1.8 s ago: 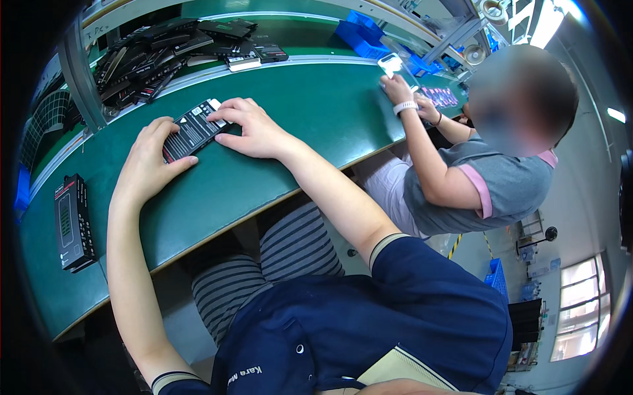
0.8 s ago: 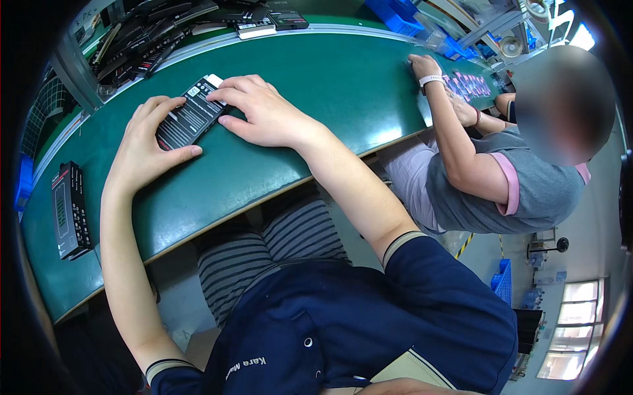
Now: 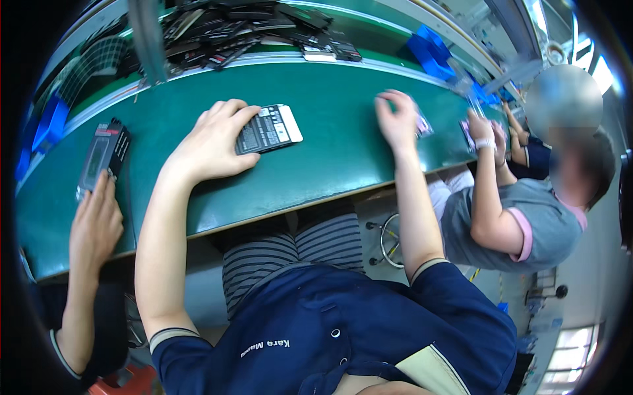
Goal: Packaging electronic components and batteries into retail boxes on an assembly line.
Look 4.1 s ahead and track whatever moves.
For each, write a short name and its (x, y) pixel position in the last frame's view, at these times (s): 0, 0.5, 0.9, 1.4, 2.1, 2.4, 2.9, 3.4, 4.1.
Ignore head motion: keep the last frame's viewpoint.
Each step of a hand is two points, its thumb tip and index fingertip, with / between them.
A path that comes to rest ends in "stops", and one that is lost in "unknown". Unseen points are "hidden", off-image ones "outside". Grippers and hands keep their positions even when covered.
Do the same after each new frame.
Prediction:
black retail battery box: (259, 131) (259, 135) (267, 153) (263, 135) (223, 165) (96, 183) (88, 167) stops
pink battery in clear tray: (415, 118) (361, 120) (319, 146) hidden hidden hidden hidden hidden hidden
bunch of flat black boxes: (228, 35) (228, 35) (228, 35) (228, 35) (228, 35) (228, 35) (227, 26) (266, 42) (269, 55)
left hand: (256, 156)/(253, 112) (271, 158)/(264, 103) (279, 172)/(273, 119) (292, 134)/(236, 106) (208, 141)/(182, 120) (91, 182)/(79, 170) (79, 173)/(76, 168) (184, 101)/(203, 48) (241, 170)/(248, 104)
right hand: (378, 104)/(382, 99) (358, 131)/(371, 121) (331, 163)/(327, 139) (293, 108)/(270, 94) (247, 206)/(266, 194) (220, 74)/(202, 59) (212, 44)/(183, 28) (278, 72)/(238, 66) (385, 104)/(397, 88)

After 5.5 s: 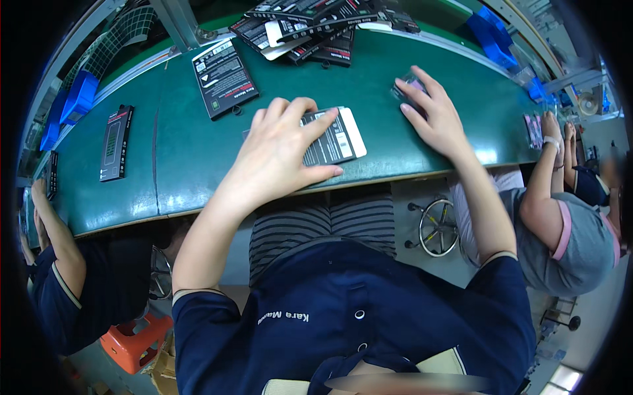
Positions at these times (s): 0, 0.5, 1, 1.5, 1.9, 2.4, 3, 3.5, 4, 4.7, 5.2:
black retail battery box: (309, 141) (316, 164) (306, 133) (307, 120) (140, 126) (114, 138) stops
pink battery in clear tray: (411, 93) (373, 164) hidden hidden hidden hidden hidden hidden hidden hidden hidden
black retail battery box: (225, 79) (225, 79) (225, 79) (225, 79) (225, 79) (225, 79) (211, 99) (221, 114) (173, 122) (185, 131) (189, 131)
left hand: (327, 167)/(328, 111) (338, 190)/(339, 132) (329, 126)/(278, 102) (285, 95)/(267, 80) (134, 130)/(119, 113) (132, 123)/(105, 115) (247, 157)/(235, 120) (270, 195)/(240, 140) (172, 181)/(153, 139) (167, 174)/(149, 135) (166, 172)/(149, 134)
right hand: (406, 111)/(400, 83) (367, 158)/(362, 135) (348, 117)/(326, 92) (303, 125)/(344, 90) (276, 201)/(278, 185) (272, 203)/(272, 186) (285, 177)/(289, 173) (281, 179)/(272, 149) (268, 189)/(262, 156) (379, 146)/(382, 124) (385, 141)/(388, 135)

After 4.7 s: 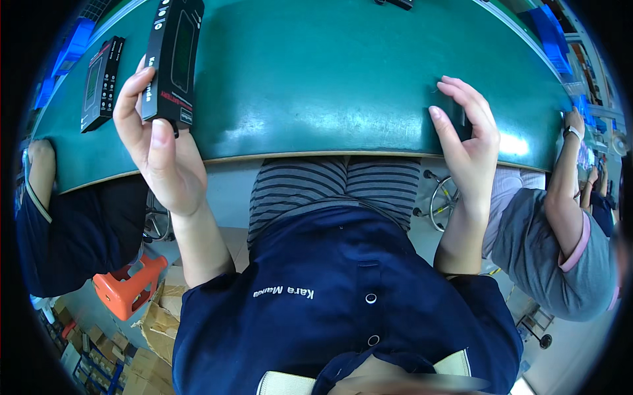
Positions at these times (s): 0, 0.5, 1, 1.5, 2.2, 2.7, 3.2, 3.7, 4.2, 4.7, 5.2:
black retail battery box: (173, 59) (179, 59) (189, 48) (252, 32) (286, 119) (339, 135) (342, 189) (335, 119) (318, 111) (219, 81) (135, 72)
pink battery in clear tray: hidden hidden (542, 105) (542, 105) (540, 97) (467, 108) (395, 156) hidden hidden hidden hidden
left hand: (149, 121)/(133, 70) (149, 117)/(134, 70) (159, 112)/(136, 67) (230, 109)/(209, 51) (256, 150)/(282, 100) (308, 133)/(313, 74) (348, 173)/(349, 80) (311, 5)/outside (173, 51)/(205, 37) (208, 87)/(163, 39) (251, 41)/outside
right hand: (431, 111)/(440, 86) (439, 107)/(443, 100) (455, 119)/(458, 111) (441, 223)/(445, 226) (549, 102)/(554, 96) (458, 108)/(469, 82) (473, 122)/(499, 44) (371, 78)/outside (364, 113)/(373, 76) (298, 150)/(295, 132) outside

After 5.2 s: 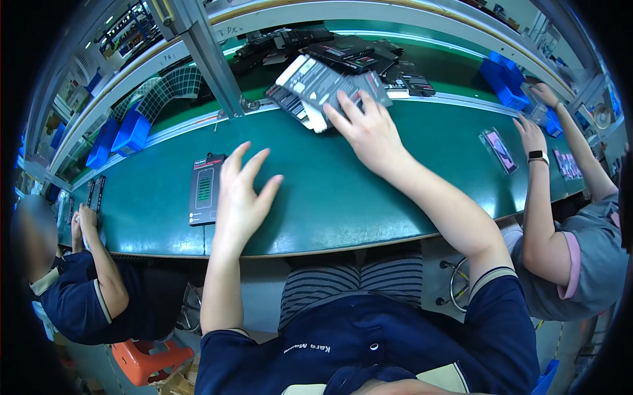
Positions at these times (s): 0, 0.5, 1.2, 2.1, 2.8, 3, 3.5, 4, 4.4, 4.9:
black retail battery box: (321, 87) (317, 147) (347, 156) (365, 175) (352, 197) (350, 218) (200, 191) stops
pink battery in clear tray: (500, 151) (493, 145) (442, 182) hidden hidden hidden hidden hidden hidden hidden
black retail battery box: (361, 94) (333, 151) (333, 151) (333, 151) (333, 151) (333, 151) (331, 146) (322, 179) (341, 200) (334, 195)
left hand: (276, 181)/(263, 151) (349, 174)/(314, 146) (335, 193)/(340, 152) (388, 216)/(354, 152) (338, 184)/(320, 171) (307, 184)/(297, 160) (187, 193)/(172, 179) (363, 224)/(339, 201) (342, 229)/(342, 208) (285, 205)/(275, 178)
right hand: (350, 129)/(330, 108) (478, 147)/(491, 142) (444, 200)/(455, 176) (416, 197)/(404, 155) (357, 204)/(388, 176) (349, 241)/(366, 235) (364, 184)/(371, 150) (370, 200)/(366, 197) (380, 178)/(381, 166) (386, 180)/(381, 167)

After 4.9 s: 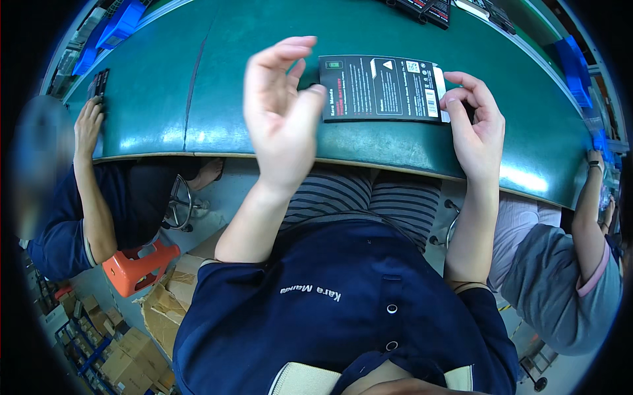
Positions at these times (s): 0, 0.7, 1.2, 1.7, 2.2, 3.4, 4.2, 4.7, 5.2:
black retail battery box: (382, 89) (379, 88) (374, 89) (379, 88) (415, 90) (382, 123) (387, 118) (383, 126) (386, 117)
pink battery in clear tray: hidden hidden hidden (558, 121) (561, 122) (449, 130) (456, 113) (452, 129) (455, 122)
left hand: (310, 85)/(304, 44) (274, 77)/(279, 49) (310, 91)/(301, 87) (306, 90)/(301, 88) (366, 132)/(369, 78) (378, 145)/(381, 75) (379, 136)/(377, 70) (385, 139)/(377, 73) (384, 128)/(376, 64)
right hand: (449, 95)/(446, 78) (445, 97)/(442, 81) (439, 99)/(437, 89) (445, 100)/(448, 100) (551, 124)/(562, 119) (438, 150)/(435, 105) (442, 125)/(434, 89) (434, 126)/(427, 95) (430, 107)/(429, 64)

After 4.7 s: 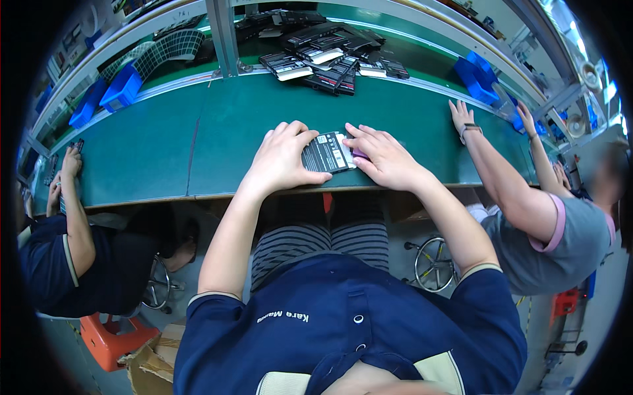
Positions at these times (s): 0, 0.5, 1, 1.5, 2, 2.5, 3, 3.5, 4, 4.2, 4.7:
black retail battery box: (316, 155) (318, 152) (323, 154) (321, 156) (356, 113) (351, 103) (298, 139) (201, 123) stops
black retail battery box: hidden hidden hidden hidden hidden hidden hidden hidden (314, 139) (332, 151) (335, 157)
pink battery in clear tray: hidden (469, 126) (469, 126) (469, 126) (469, 126) (469, 126) (469, 126) (469, 126) (467, 125) (427, 143) (412, 140)
black retail battery box: hidden hidden hidden hidden hidden hidden hidden (349, 68) (358, 97) stops
left hand: (325, 176)/(313, 135) (323, 170)/(311, 130) (324, 178)/(316, 136) (321, 188)/(319, 143) (346, 157)/(328, 99) (312, 102)/(303, 96) (274, 133)/(261, 116) (240, 126)/(232, 95) (311, 175)/(324, 149) (342, 176)/(348, 141) (347, 181)/(351, 137)
right hand: (357, 160)/(348, 142) (350, 148)/(346, 121) (352, 159)/(349, 131) (355, 164)/(366, 142) (378, 131)/(372, 95) (337, 116)/(339, 104) (303, 191)/(308, 185) (324, 106)/(317, 85) (455, 131)/(464, 123) (422, 150)/(428, 132) (404, 152)/(403, 131)

